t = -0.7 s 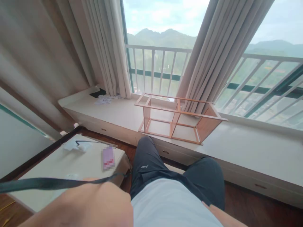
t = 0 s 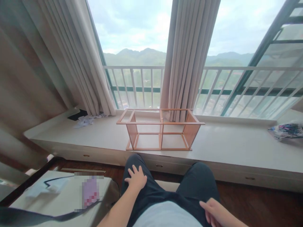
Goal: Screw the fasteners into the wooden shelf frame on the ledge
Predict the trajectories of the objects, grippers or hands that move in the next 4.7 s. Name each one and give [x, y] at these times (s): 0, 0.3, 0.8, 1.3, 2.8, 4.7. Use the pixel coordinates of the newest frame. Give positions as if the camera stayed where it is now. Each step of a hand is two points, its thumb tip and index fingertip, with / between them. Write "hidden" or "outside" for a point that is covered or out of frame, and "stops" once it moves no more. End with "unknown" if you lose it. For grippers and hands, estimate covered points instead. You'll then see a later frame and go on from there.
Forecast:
left hand: [145, 175]/[140, 167] [143, 167]/[136, 160] [140, 159]/[133, 155] [135, 154]/[130, 156] unknown
right hand: [200, 196]/[207, 215] [203, 181]/[205, 176] [197, 173]/[206, 170] [198, 168]/[206, 166] unknown

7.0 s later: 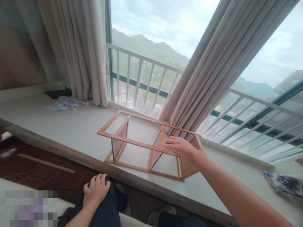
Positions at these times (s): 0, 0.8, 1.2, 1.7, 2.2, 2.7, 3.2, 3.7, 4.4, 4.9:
right hand: [167, 147]/[164, 149] [165, 149]/[170, 149] [163, 147]/[171, 151] [168, 148]/[172, 153] [170, 145]/[170, 149] [168, 146]/[172, 147] [169, 147]/[174, 151] [168, 144]/[172, 148] [173, 148]/[166, 149] [171, 148]/[166, 150]

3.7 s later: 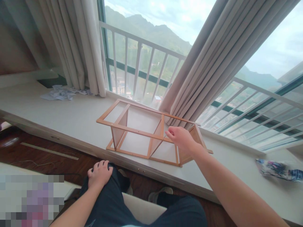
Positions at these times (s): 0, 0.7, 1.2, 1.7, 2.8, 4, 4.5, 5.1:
right hand: [167, 132]/[171, 137] [172, 136]/[165, 137] [170, 136]/[166, 138] [169, 137]/[166, 138] [166, 137]/[165, 137] [166, 138]/[166, 137] [167, 136]/[165, 138] [168, 135]/[165, 137]

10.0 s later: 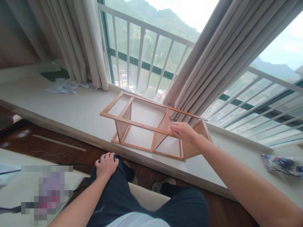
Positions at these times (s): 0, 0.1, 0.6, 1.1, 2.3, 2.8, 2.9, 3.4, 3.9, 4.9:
small metal hex key: [170, 130] [170, 130] [170, 130] [169, 131] [166, 132] [165, 132] [166, 131] [191, 163] [187, 202] [189, 205]
left hand: [115, 159]/[114, 155] [115, 159]/[114, 155] [115, 158]/[114, 155] [115, 158]/[114, 155] [115, 158]/[114, 155] [115, 158]/[115, 155] [115, 158]/[114, 155] [115, 158]/[113, 154] [140, 153]/[138, 146] [160, 137]/[152, 140]
right hand: [169, 129]/[175, 132] [169, 129]/[175, 132] [169, 129]/[175, 132] [169, 129]/[175, 132] [165, 131]/[170, 134] [165, 131]/[166, 133] [166, 129]/[166, 131] [190, 160]/[186, 163] [193, 198]/[187, 202] [193, 200]/[186, 205]

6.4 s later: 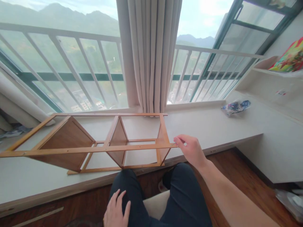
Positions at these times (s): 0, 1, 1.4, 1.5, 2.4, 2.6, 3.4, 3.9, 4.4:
left hand: [127, 200]/[124, 191] [119, 199]/[120, 193] [118, 199]/[120, 194] [119, 200]/[120, 194] stops
right hand: [175, 138]/[175, 143] [172, 142]/[174, 144] [174, 143]/[175, 147] [173, 142]/[175, 147] [175, 141]/[174, 145] [174, 141]/[173, 144] [173, 141]/[173, 146] [174, 139]/[177, 142] [172, 144]/[178, 144]

